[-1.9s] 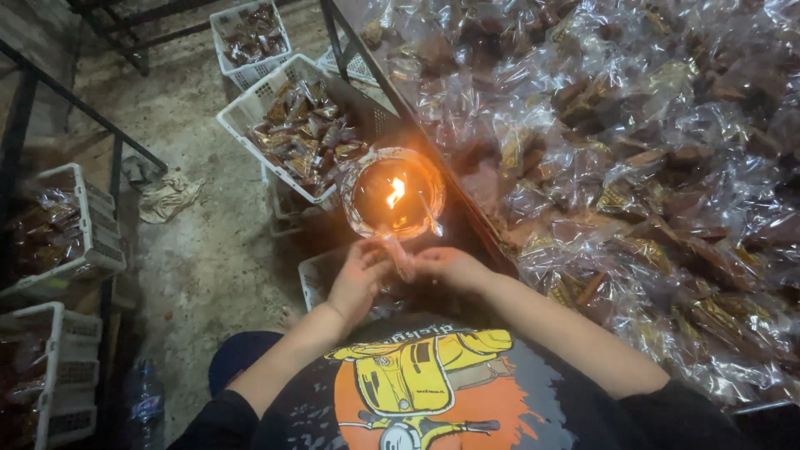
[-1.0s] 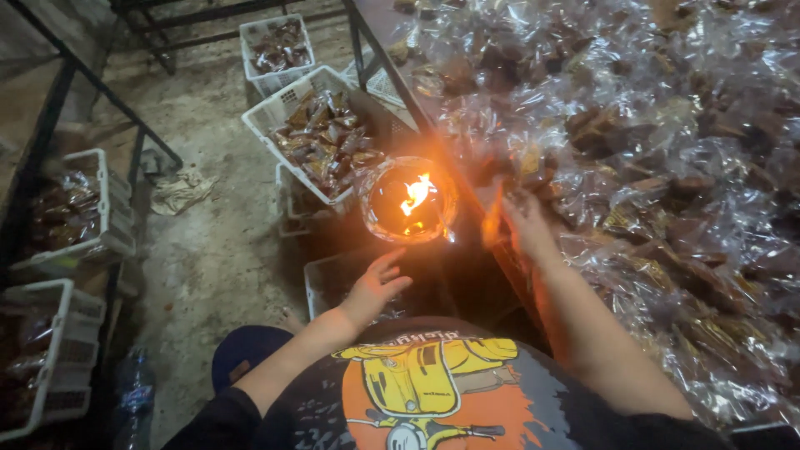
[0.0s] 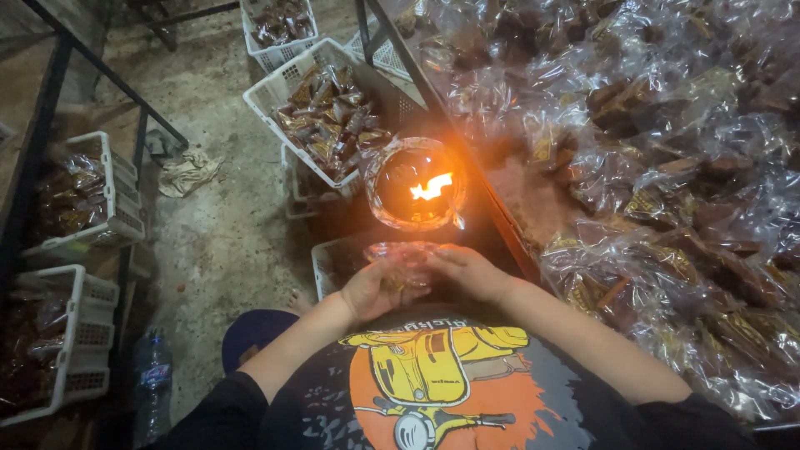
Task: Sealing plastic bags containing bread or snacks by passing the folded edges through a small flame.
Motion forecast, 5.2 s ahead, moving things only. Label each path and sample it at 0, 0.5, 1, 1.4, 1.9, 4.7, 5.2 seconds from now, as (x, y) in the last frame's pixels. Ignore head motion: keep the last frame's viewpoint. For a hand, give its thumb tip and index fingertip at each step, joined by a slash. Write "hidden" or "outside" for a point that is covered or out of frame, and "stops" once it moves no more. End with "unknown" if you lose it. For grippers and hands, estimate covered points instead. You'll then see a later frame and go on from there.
clear plastic bag of brown cake: (402, 264) (425, 269) (430, 261) (430, 262) (414, 247) hidden hidden
clear plastic bag of brown cake: hidden hidden hidden hidden hidden (714, 194) (632, 174)
left hand: (401, 250)/(420, 254) (411, 255)/(406, 262) (443, 283)/(432, 265) (456, 292)/(442, 264) (419, 234)/(426, 242) unknown
right hand: (413, 264)/(412, 263) (435, 248)/(433, 236) (461, 217)/(460, 221) (420, 242)/(421, 256) (467, 210)/(461, 212) (698, 198)/(705, 206) (627, 194)/(630, 192)

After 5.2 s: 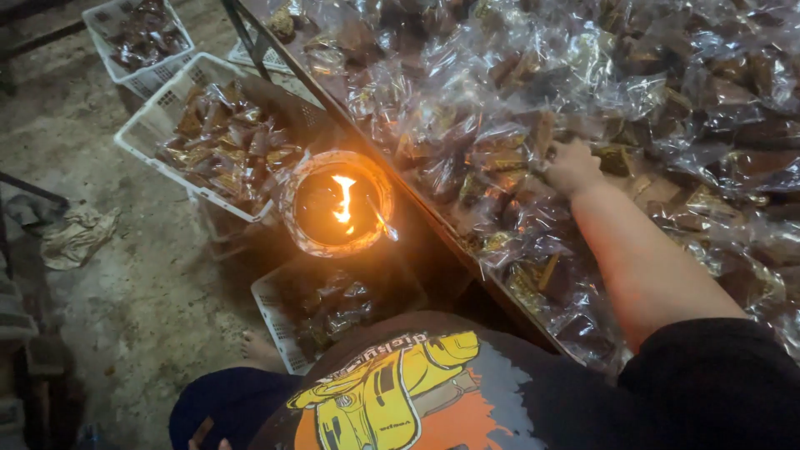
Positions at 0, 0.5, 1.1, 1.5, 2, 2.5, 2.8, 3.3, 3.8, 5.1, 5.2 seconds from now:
clear plastic bag of brown cake: (542, 138) (522, 149) hidden hidden hidden hidden hidden hidden hidden hidden hidden
clear plastic bag of brown cake: hidden hidden hidden (508, 93) (343, 266) (340, 287) (352, 291) (358, 292) (356, 271) (348, 285) hidden
right hand: (542, 159)/(544, 155) (509, 172)/(525, 154) (532, 113)/(544, 125) (486, 91)/(506, 66) (378, 226)/(378, 234) (359, 262)/(361, 251) (350, 264)/(348, 257) (353, 274)/(353, 253) (394, 206)/(391, 219) (422, 181)/(430, 184) (462, 168)/(471, 149)

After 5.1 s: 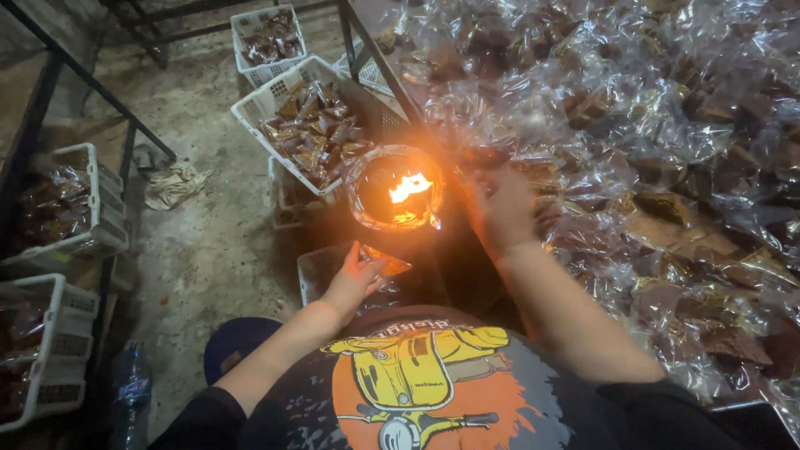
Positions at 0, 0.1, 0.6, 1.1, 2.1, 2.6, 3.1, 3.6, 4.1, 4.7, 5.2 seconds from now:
clear plastic bag of brown cake: (538, 172) (538, 169) (474, 191) (398, 263) (406, 255) (396, 237) (411, 240) (401, 254) (396, 241) (403, 243) (406, 267)
left hand: (384, 260)/(355, 245) (386, 260)/(365, 247) (389, 263)/(383, 242) (389, 265)/(383, 260) (420, 275)/(400, 253) (395, 233)/(401, 242) (419, 265)/(409, 251) (398, 263)/(389, 250) (395, 237)/(404, 251) (410, 263)/(401, 252) (389, 292)/(404, 239)
right hand: (474, 179)/(480, 185) (513, 182)/(525, 166) (450, 191)/(485, 167) (414, 236)/(413, 216) (399, 239)/(401, 242) (393, 229)/(388, 229) (401, 232)/(403, 238) (379, 252)/(380, 251) (406, 231)/(403, 243) (399, 228)/(401, 231) (396, 239)/(403, 257)

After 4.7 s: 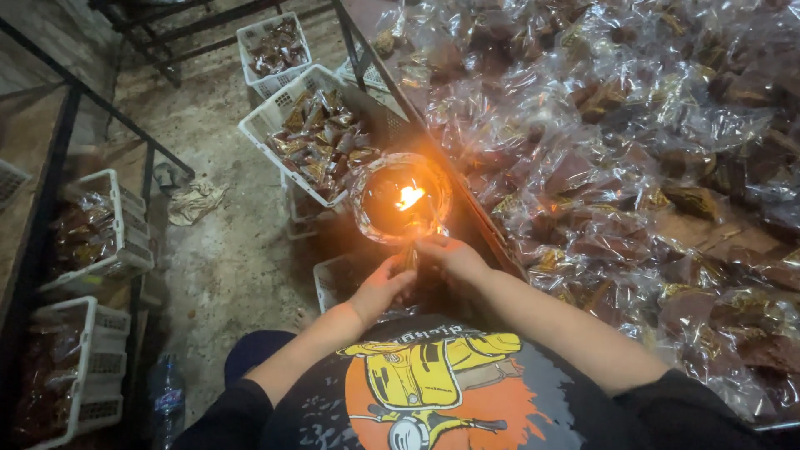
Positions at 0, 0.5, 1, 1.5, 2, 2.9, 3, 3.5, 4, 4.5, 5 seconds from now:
clear plastic bag of brown cake: (408, 255) (412, 278) hidden hidden hidden hidden hidden hidden hidden hidden hidden
clear plastic bag of brown cake: hidden hidden (515, 189) (461, 205) (391, 270) (410, 284) (402, 285) (409, 270) (401, 249) (395, 267) hidden
left hand: (419, 272)/(411, 259) (398, 303)/(411, 248) (413, 295)/(403, 261) (379, 264)/(390, 248) (397, 275)/(389, 251) (399, 270)/(393, 278) (389, 270)/(386, 275) (426, 296)/(413, 270) (409, 245)/(417, 250) (394, 266)/(381, 249) (400, 278)/(389, 272)
right hand: (400, 242)/(406, 242) (400, 251)/(410, 268) (506, 214)/(512, 183) (434, 225)/(451, 201) (395, 281)/(409, 271) (420, 238)/(423, 228) (410, 250)/(416, 243) (436, 222)/(430, 234) (433, 224)/(434, 223) (374, 271)/(382, 282) (477, 207)/(496, 185)

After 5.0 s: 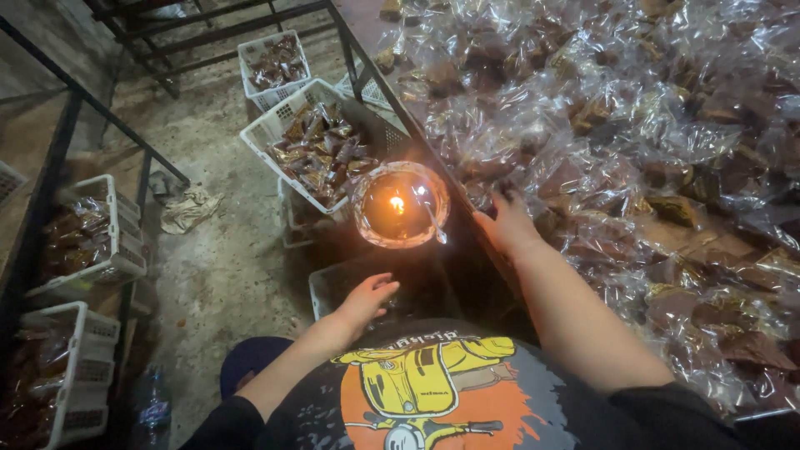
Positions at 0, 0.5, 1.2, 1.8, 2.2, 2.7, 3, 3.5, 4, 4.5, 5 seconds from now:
clear plastic bag of brown cake: (498, 194) (474, 198) (389, 265) (390, 278) (404, 282) (401, 279) (406, 273) (401, 259) (406, 276) hidden hidden
clear plastic bag of brown cake: hidden hidden hidden hidden hidden hidden hidden hidden hidden (556, 186) (413, 262)
left hand: (400, 282)/(389, 277) (390, 274)/(388, 259) (393, 272)/(387, 258) (360, 254)/(400, 258) (385, 272)/(384, 274) (392, 270)/(379, 257) (420, 293)/(414, 279) (406, 251)/(419, 260) (404, 273)/(397, 259) (403, 285)/(393, 278) (406, 283)/(384, 246)
right hand: (475, 213)/(492, 194) (476, 205)/(473, 205) (413, 255)/(416, 252) (398, 267)/(399, 274) (420, 251)/(437, 207) (418, 261)/(426, 273) (444, 223)/(445, 225) (428, 232)/(429, 230) (413, 261)/(418, 265) (531, 215)/(538, 200) (430, 240)/(433, 235)

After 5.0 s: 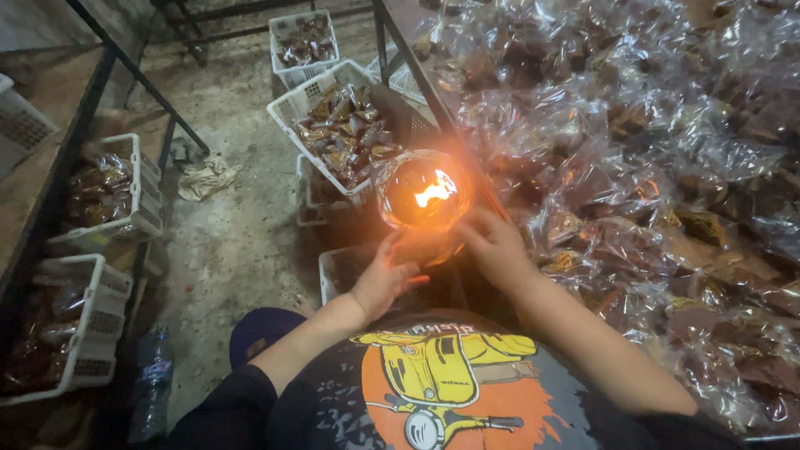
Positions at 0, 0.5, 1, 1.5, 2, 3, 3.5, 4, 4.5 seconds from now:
clear plastic bag of brown cake: (431, 245) (408, 258) (423, 268) (428, 260) (413, 244) hidden hidden hidden hidden
clear plastic bag of brown cake: hidden hidden hidden hidden hidden (529, 198) (523, 196) (422, 259) (424, 269)
left hand: (420, 267)/(401, 228) (411, 261)/(399, 245) (412, 256)/(407, 261) (439, 285)/(430, 262) (419, 236)/(422, 245) (402, 262)/(387, 260) (425, 274)/(420, 249) (416, 268)/(404, 243) (410, 255)/(407, 259)
right hand: (450, 225)/(454, 220) (416, 258)/(418, 246) (431, 225)/(436, 240) (414, 234)/(416, 251) (457, 217)/(457, 214) (508, 208)/(505, 207) (500, 188)/(540, 163) (427, 245)/(436, 242) (417, 253)/(422, 236)

